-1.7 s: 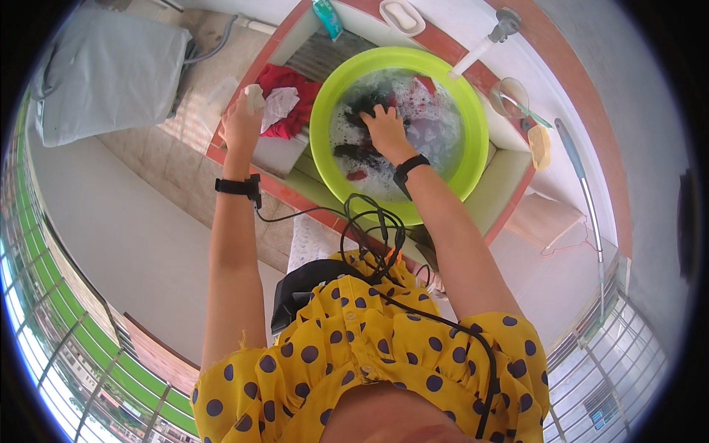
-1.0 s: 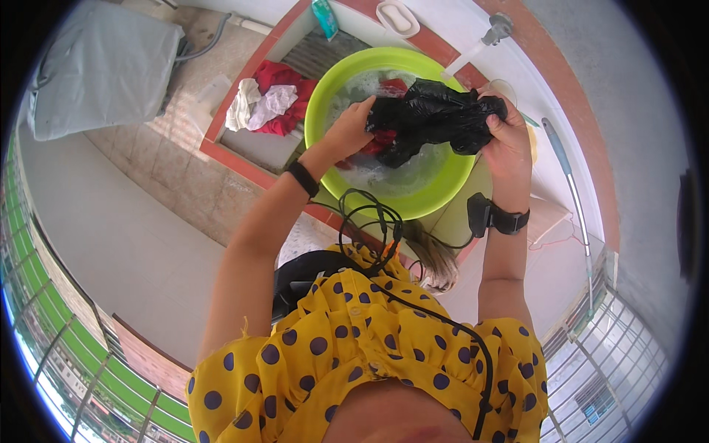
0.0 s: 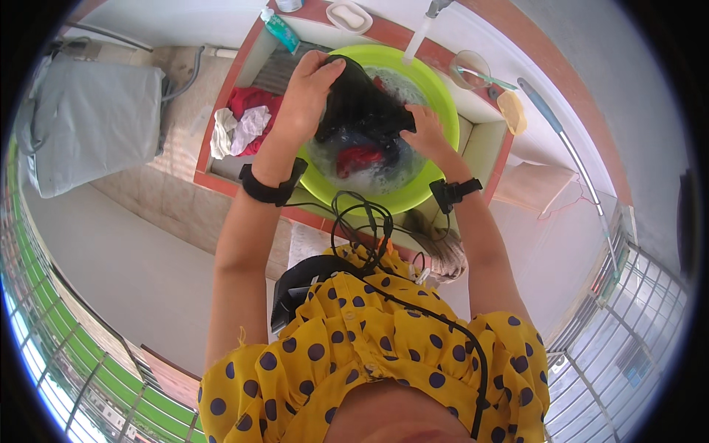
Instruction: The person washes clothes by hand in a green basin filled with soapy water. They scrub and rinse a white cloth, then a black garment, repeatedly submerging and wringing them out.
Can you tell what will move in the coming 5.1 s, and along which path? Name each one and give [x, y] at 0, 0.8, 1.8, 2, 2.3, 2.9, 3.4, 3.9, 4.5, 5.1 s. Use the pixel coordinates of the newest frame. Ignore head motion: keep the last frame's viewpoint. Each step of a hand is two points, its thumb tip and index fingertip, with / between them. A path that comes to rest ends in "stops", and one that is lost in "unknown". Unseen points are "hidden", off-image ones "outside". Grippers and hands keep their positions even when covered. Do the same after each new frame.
black garment: [360, 107] [386, 130] [361, 127] [367, 131] [384, 137] [397, 129] [397, 119] [431, 144] [436, 145] [416, 139]
left hand: [340, 61]/[342, 63] [354, 128]/[352, 102] [362, 105]/[356, 101] [351, 130]/[346, 102] [378, 132]/[384, 112] [382, 116]/[382, 103] [410, 140]/[407, 129] [433, 146]/[427, 127] [444, 185]/[440, 170] [450, 162]/[441, 151]
right hand: [405, 133]/[409, 112] [403, 104]/[394, 106] [392, 112]/[399, 101] [402, 117]/[398, 108] [410, 117]/[404, 111] [437, 130]/[437, 124] [388, 147]/[388, 141] [437, 136]/[428, 130] [454, 148]/[446, 139] [437, 152]/[426, 144]

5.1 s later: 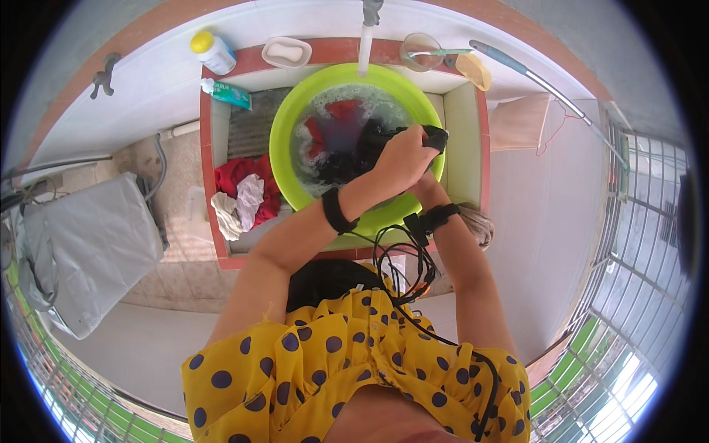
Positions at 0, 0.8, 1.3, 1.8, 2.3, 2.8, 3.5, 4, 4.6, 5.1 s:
black garment: [393, 142] [409, 144] [411, 152] [386, 156] [372, 146] [369, 136] [386, 135] [379, 145] [386, 137] [412, 143]
left hand: [434, 152]/[421, 144] [423, 172]/[407, 168] [417, 173]/[404, 159] [326, 127]/[318, 130] [329, 148]/[312, 137] [364, 152]/[355, 107] [323, 122]/[326, 119] [341, 131]/[331, 130] [412, 174]/[406, 162] [409, 186]/[395, 181]
right hand: [417, 143]/[404, 140] [410, 137]/[404, 132] [395, 158]/[391, 149] [467, 167]/[453, 152] [440, 151]/[434, 126] [398, 135]/[393, 124] [460, 134]/[453, 124] [425, 147]/[423, 142] unknown

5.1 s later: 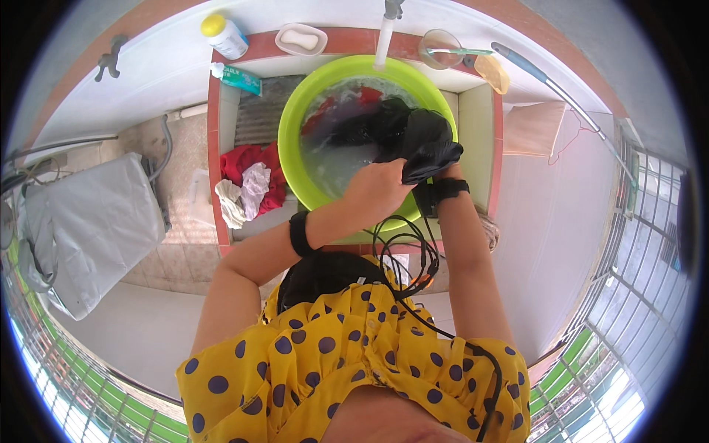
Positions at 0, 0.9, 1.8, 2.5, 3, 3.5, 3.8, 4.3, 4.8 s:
black garment: [419, 141] [423, 138] [421, 138] [406, 132] [415, 140] [381, 143] [379, 135] [390, 115] [372, 107]
left hand: [413, 184]/[399, 178] [416, 144]/[410, 125] [426, 188]/[422, 164] [435, 171]/[427, 161] [410, 156]/[400, 146] [323, 103]/[335, 104] [284, 91]/[300, 92] [364, 89]/[381, 93] [305, 83]/[302, 71]

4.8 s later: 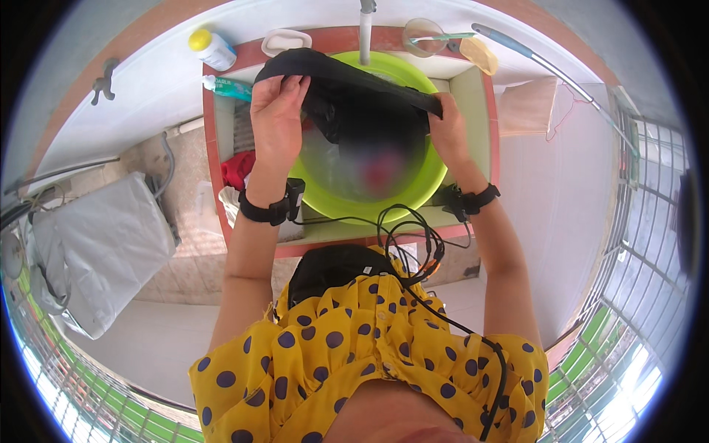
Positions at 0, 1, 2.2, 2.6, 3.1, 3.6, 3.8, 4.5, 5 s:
black garment: [360, 100] [353, 130] [367, 108] [368, 117] [376, 119] [397, 126] [397, 130] [385, 131] [379, 122]
left hand: [290, 84]/[286, 73] [333, 119]/[347, 119] [263, 101]/[275, 95] [287, 101]/[296, 98] [336, 105]/[331, 93] [371, 132]/[369, 121] [363, 126]/[361, 123] [341, 124]/[333, 114] [331, 112]/[330, 117]
right hand: [428, 112]/[434, 96] [389, 129]/[387, 108] [501, 104]/[495, 96] [442, 120]/[442, 107] [407, 103]/[396, 101] [415, 98]/[409, 102] [431, 102]/[425, 106] [426, 124]/[413, 102] [418, 105]/[421, 85]

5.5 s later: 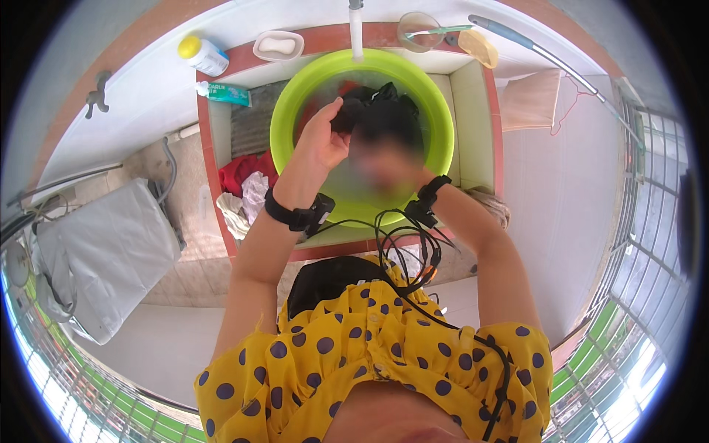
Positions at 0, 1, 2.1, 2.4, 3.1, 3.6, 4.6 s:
black garment: [379, 117] [355, 136] [375, 131] [377, 127] [269, 116] [365, 104] [334, 153]
left hand: [339, 100]/[348, 101] [325, 136]/[334, 142] [322, 115]/[320, 115] [381, 113]/[375, 98] [252, 98]/[258, 85] [328, 135]/[315, 132] [319, 182]/[321, 169]
right hand: [362, 156]/[361, 152] [368, 122]/[377, 121] [415, 111]/[410, 105] [388, 99]/[378, 93] [351, 117]/[343, 107] [407, 67]/[389, 44] [275, 54]/[281, 40]

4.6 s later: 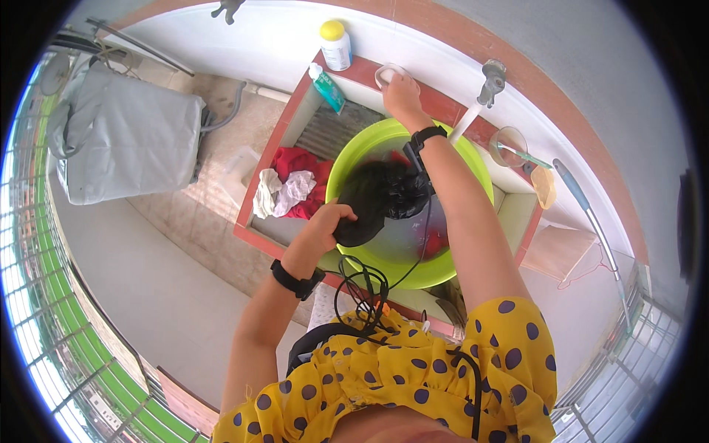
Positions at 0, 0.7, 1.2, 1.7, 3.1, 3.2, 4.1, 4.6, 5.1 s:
black garment: [379, 199] [374, 201] [370, 202] [373, 200] [365, 213] [362, 212] [353, 192] [342, 212] [358, 209]
white soap bar: [388, 75] [393, 74] [355, 174] [403, 170] [367, 186] [378, 191] [361, 188] [370, 172] [369, 172]
left hand: [353, 214]/[360, 205] [345, 219]/[349, 205] [344, 173]/[359, 183] [366, 195]/[369, 186] [332, 181]/[366, 175] [317, 183]/[358, 170] [323, 193]/[339, 177] [334, 194]/[349, 186] [354, 194]/[376, 177]
right hand: [385, 87]/[396, 79] [382, 79]/[390, 66] [349, 179]/[347, 168] [395, 174]/[399, 166] [361, 192]/[360, 187] [374, 195]/[373, 191] [363, 187]/[349, 177] [350, 183]/[346, 175] [375, 167]/[367, 174]

